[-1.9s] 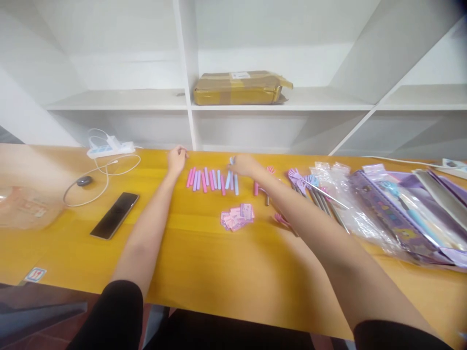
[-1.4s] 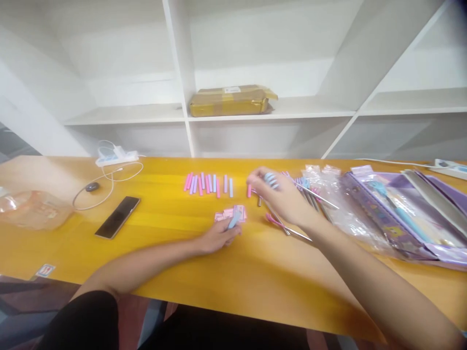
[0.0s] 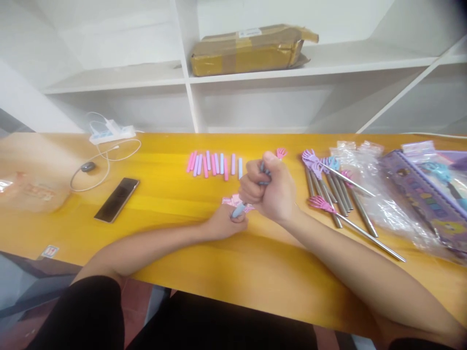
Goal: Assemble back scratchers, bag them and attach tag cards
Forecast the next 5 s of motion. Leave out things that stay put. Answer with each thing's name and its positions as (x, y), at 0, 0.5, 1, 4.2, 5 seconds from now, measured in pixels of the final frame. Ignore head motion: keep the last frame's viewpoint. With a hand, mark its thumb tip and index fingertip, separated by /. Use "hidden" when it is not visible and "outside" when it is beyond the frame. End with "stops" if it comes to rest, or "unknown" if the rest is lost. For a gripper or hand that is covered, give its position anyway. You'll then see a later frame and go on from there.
blue-claw telescopic back scratcher: (250, 194) (249, 196) (253, 174) (322, 87) (296, 96)
light blue handle grip: (238, 211) (237, 212) (238, 188) (124, 105) (149, 114)
left hand: (247, 225)/(228, 220) (247, 225)/(227, 221) (248, 198)/(240, 198) (141, 107)/(142, 114) (169, 118)/(173, 130)
right hand: (261, 147)/(263, 182) (264, 152)/(263, 188) (268, 131)/(260, 148) unknown

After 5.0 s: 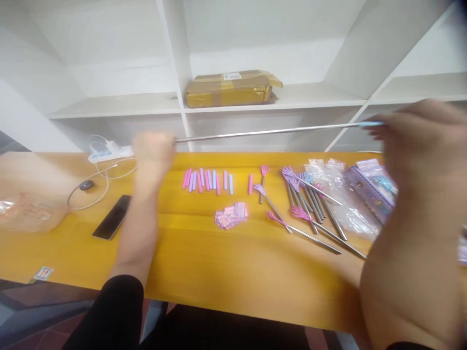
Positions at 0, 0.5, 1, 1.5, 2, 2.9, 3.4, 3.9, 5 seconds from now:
blue-claw telescopic back scratcher: (270, 131) (226, 166) (226, 164) (229, 165) (244, 129) (257, 131) (271, 119) (261, 126) (227, 163)
light blue handle grip: (155, 143) (192, 163) (192, 164) (196, 163) (120, 139) (125, 138) (116, 138) (124, 143) (196, 163)
left hand: (172, 145)/(174, 155) (198, 163)/(202, 170) (200, 167)/(203, 173) (202, 169)/(207, 174) (142, 136)/(142, 148) (141, 138)/(140, 145) (133, 139)/(131, 145) (148, 142)/(151, 145) (205, 166)/(207, 173)

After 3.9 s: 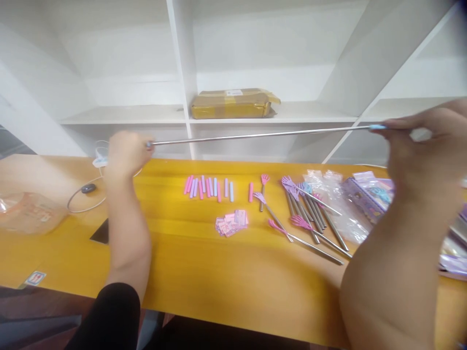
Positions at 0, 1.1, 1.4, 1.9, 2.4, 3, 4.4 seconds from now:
blue-claw telescopic back scratcher: (263, 134) (229, 168) (228, 170) (229, 165) (251, 134) (252, 137) (240, 165)
light blue handle grip: (132, 146) (200, 168) (200, 168) (199, 165) (130, 138) (134, 139) (219, 171)
left hand: (155, 146)/(157, 149) (208, 171)/(210, 178) (209, 172)/(209, 179) (207, 168)/(210, 173) (139, 140)/(144, 143) (145, 141)/(149, 144) (219, 172)/(221, 175)
right hand: (342, 124)/(346, 133) (246, 173)/(248, 177) (244, 177)/(247, 181) (255, 169)/(243, 171) (365, 132)/(352, 133) (352, 139)/(354, 128) unknown

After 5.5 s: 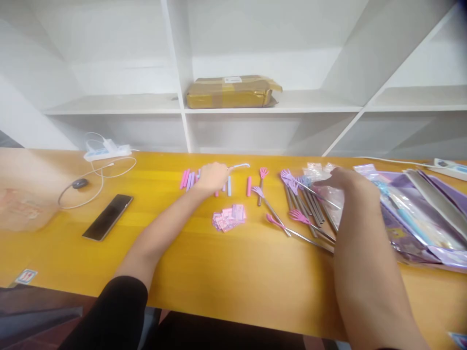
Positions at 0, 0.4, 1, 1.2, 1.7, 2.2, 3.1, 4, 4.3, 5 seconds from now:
blue-claw telescopic back scratcher: (231, 168) (230, 164) (252, 157) (252, 159) (254, 158) (286, 160) (270, 159) (266, 158) (262, 155) (245, 149)
light blue handle grip: (213, 175) (214, 173) (236, 174) (237, 175) (241, 176) hidden hidden hidden hidden (267, 160)
clear plastic bag: hidden (346, 193) (296, 121) (287, 127) (271, 134) (224, 149) (230, 142) (237, 141) (228, 135) (218, 131)
left hand: (234, 169)/(222, 176) (225, 169)/(224, 168) (268, 178)/(267, 167) (265, 180)/(264, 185) (266, 182)/(263, 189) (232, 130)/(232, 136) (238, 132)/(229, 136) (256, 145)/(245, 147) (244, 137)/(235, 136) (246, 142)/(239, 142)
right hand: (314, 182)/(331, 179) (336, 176)/(339, 176) (280, 140)/(283, 142) (265, 141)/(271, 146) (263, 139)/(266, 152) (258, 148)/(257, 150) (267, 144)/(267, 171) (250, 155)/(255, 137) (253, 154)/(253, 149) (254, 155)/(258, 169)

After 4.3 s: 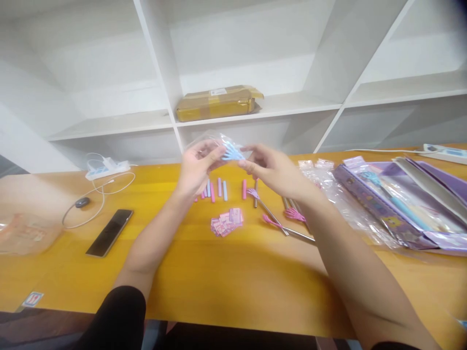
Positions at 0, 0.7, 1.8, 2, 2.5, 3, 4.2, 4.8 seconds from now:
blue-claw telescopic back scratcher: (247, 160) (230, 157) (206, 144) (206, 142) (200, 145) (193, 141) (217, 134) (215, 137)
light blue handle grip: hidden (251, 165) (225, 151) (228, 145) (218, 153) (208, 150) (226, 157) (229, 164)
clear plastic bag: (212, 146) (203, 143) (188, 138) (181, 137) (193, 140) (197, 142) (207, 117) (204, 117)
left hand: (226, 147)/(219, 146) (229, 151)/(224, 151) (200, 135)/(202, 138) (200, 132)/(203, 138) (237, 156)/(233, 157) (235, 157)/(230, 156) (243, 183)/(241, 166) (238, 178)/(246, 173)
right hand: (235, 161)/(239, 155) (237, 162)/(246, 173) (243, 154)/(251, 155) (249, 148)/(255, 150) (236, 161)/(249, 153) (233, 187)/(227, 153) (233, 174)/(236, 167) (232, 174)/(244, 180)

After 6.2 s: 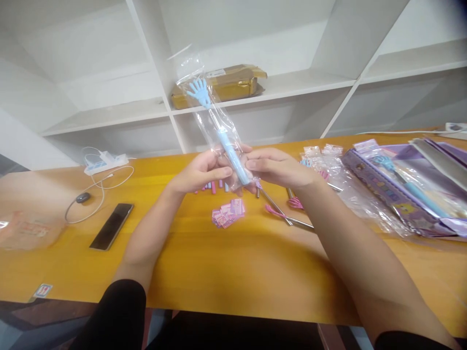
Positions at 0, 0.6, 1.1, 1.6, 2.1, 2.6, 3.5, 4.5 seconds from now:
blue-claw telescopic back scratcher: (219, 130) (211, 131) (241, 165) (228, 194) (222, 213) (222, 226) (222, 226) (216, 224)
light blue handle grip: (233, 157) (230, 158) (240, 189) (229, 212) (220, 233) (221, 245) (220, 245) (212, 242)
clear plastic bag: (212, 119) (196, 106) (242, 153) (229, 185) (223, 205) (222, 219) (223, 219) (216, 217)
pink-purple tag card: hidden hidden hidden hidden hidden (239, 205) (242, 189) (237, 170)
left hand: (239, 173)/(249, 152) (235, 172)/(245, 158) (240, 199)/(243, 200) (221, 152)/(224, 157) (224, 174)/(226, 164) (225, 176)/(221, 175) (228, 179)/(228, 171) (230, 162)/(215, 178)
right hand: (243, 167)/(240, 181) (236, 167)/(236, 176) (236, 155)/(236, 149) (218, 185)/(225, 183) (243, 210)/(247, 199) (237, 212)/(243, 204) (236, 204)/(241, 193) (236, 173)/(244, 173)

